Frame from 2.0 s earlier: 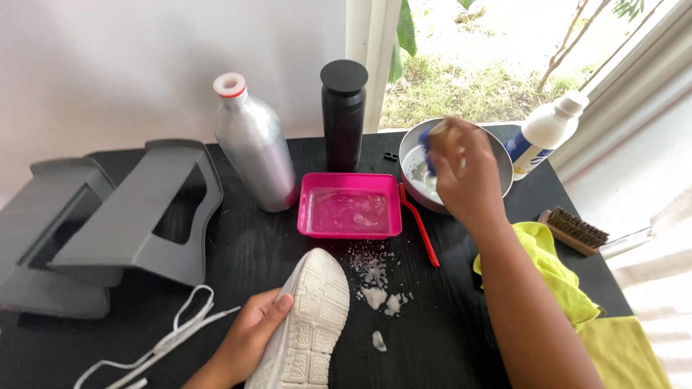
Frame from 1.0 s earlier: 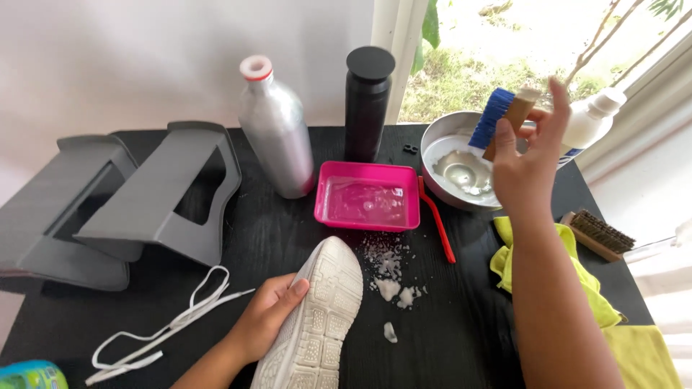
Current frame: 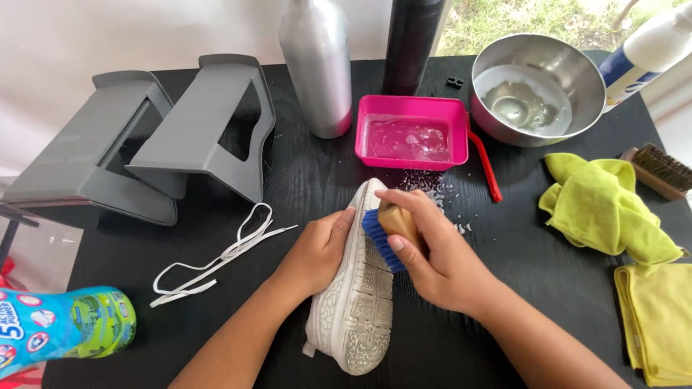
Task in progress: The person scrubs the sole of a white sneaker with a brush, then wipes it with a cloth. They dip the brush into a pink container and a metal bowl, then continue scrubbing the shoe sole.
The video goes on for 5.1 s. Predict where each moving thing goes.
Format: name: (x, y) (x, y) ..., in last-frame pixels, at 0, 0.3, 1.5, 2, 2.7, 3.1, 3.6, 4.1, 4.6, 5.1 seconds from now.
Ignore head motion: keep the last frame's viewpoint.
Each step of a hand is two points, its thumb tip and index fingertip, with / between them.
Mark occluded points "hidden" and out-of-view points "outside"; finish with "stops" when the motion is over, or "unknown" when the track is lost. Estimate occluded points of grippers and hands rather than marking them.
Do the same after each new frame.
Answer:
white sneaker: (358, 279) (363, 280) (375, 293) (378, 298) (380, 297) (382, 299) (382, 298) (380, 300) stops
wooden brush with blue bristles: (391, 232) (400, 229) (395, 252) (386, 261) (405, 238) (403, 239) (401, 237) (402, 236) (395, 235) (393, 236)
left hand: (350, 205)/(361, 240) (347, 211)/(356, 246) (364, 208)/(375, 189) (353, 213)/(371, 208) stops
right hand: (396, 236)/(379, 192) (400, 221)/(390, 196) (396, 245)/(383, 222) (387, 264)/(370, 243) (397, 242)/(389, 222) (396, 246)/(386, 232) (394, 242)/(383, 212) (396, 236)/(382, 212) (386, 243)/(372, 214) (386, 241)/(379, 224)

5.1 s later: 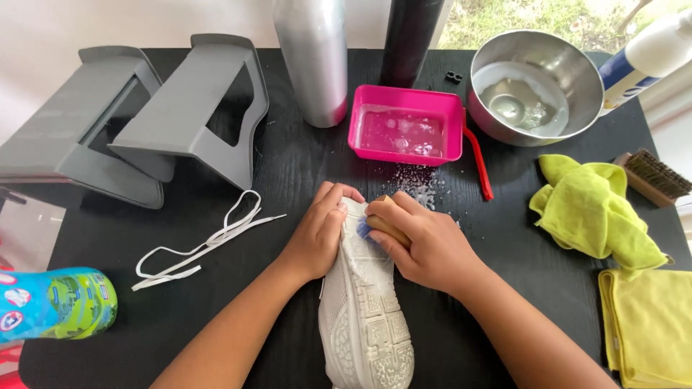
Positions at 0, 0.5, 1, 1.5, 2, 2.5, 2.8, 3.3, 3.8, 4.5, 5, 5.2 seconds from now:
wooden brush with blue bristles: (382, 230) (385, 230) (383, 231) (385, 227) (378, 233) (379, 238) (385, 224) (388, 228) (386, 225) (375, 245) (374, 249) (396, 227)
right hand: (374, 235)/(367, 218) (377, 237)/(369, 217) (371, 242)/(360, 213) (374, 236)/(366, 202) (370, 245)/(362, 206) (370, 245)/(360, 204) (377, 224)/(369, 192) (379, 232)/(372, 199) (376, 229)/(371, 196) (373, 236)/(362, 208) (368, 244)/(361, 220) (386, 227)/(384, 206)

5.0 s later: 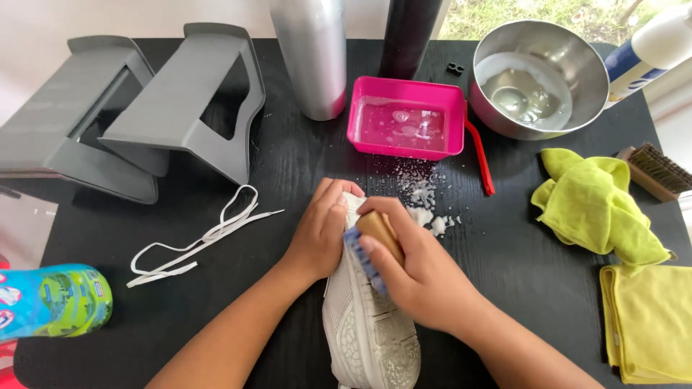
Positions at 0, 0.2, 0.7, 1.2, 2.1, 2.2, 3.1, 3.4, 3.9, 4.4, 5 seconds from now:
wooden brush with blue bristles: (373, 245) (396, 222) (393, 221) (392, 216) (396, 215) (384, 237) (380, 242) (396, 216) (391, 222) (396, 215) (375, 248)
right hand: (367, 241)/(360, 215) (386, 222)/(383, 201) (387, 217)/(380, 192) (384, 225)/(374, 194) (387, 223)/(379, 194) (377, 239)/(367, 206) (372, 248)/(365, 206) (386, 227)/(387, 187) (385, 225)/(376, 191) (387, 228)/(386, 189) (370, 249)/(365, 213)

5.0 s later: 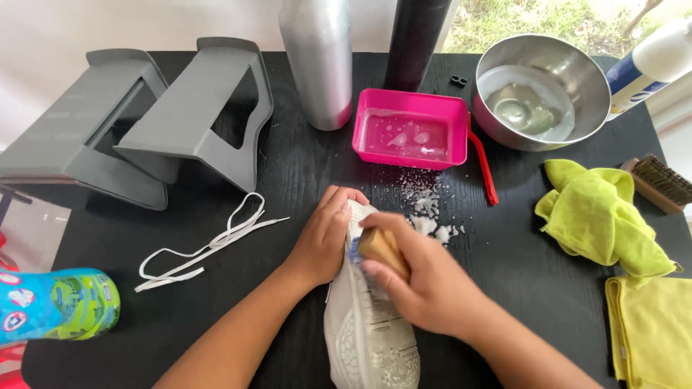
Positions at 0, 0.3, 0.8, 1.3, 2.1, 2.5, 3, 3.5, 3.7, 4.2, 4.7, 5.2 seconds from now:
wooden brush with blue bristles: (378, 254) (394, 224) (394, 225) (393, 228) (394, 223) (391, 231) (392, 227) (394, 224) (380, 258) (382, 255) (385, 242) (382, 244)
right hand: (373, 255)/(368, 219) (381, 235)/(382, 204) (383, 240)/(378, 199) (381, 238)/(374, 199) (386, 230)/(382, 201) (380, 238)/(376, 207) (381, 233)/(373, 198) (385, 233)/(378, 197) (377, 263)/(361, 225) (376, 258)/(368, 230) (375, 245)/(371, 218) (374, 249)/(367, 214)

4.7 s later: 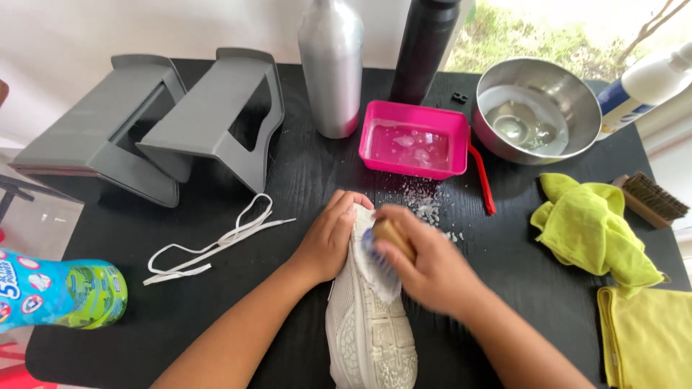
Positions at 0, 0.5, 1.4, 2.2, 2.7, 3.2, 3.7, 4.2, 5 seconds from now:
wooden brush with blue bristles: (388, 244) (385, 246) (391, 229) (383, 251) (389, 240) (395, 231) (397, 232) (390, 258) (394, 236)
right hand: (379, 247)/(375, 221) (378, 250)/(372, 218) (382, 244)/(389, 207) (373, 256)/(367, 217) (380, 244)/(373, 206) (382, 233)/(378, 209) (386, 237)/(381, 208) (378, 260)/(369, 226) (383, 244)/(374, 206)

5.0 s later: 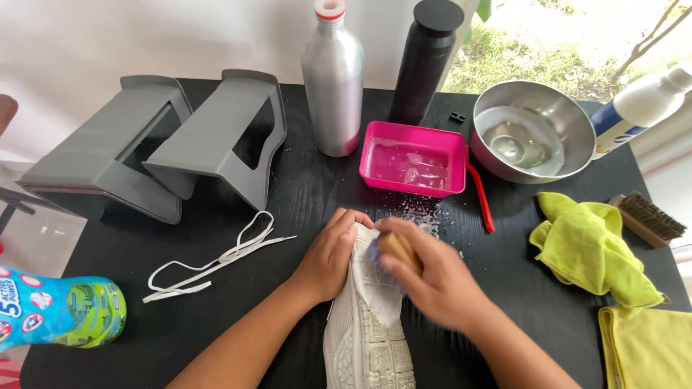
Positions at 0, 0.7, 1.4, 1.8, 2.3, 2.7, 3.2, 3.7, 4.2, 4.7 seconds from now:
wooden brush with blue bristles: (394, 254) (386, 259) (384, 274) (394, 248) (385, 260) (396, 244) (392, 251) (391, 253) (378, 277) (373, 283)
right hand: (382, 262)/(374, 223) (378, 260)/(368, 228) (377, 277)/(366, 243) (386, 252)/(378, 221) (377, 267)/(369, 234) (385, 256)/(380, 228) (380, 257)/(376, 227) (380, 264)/(374, 216) (370, 281)/(362, 237) (370, 287)/(364, 247)

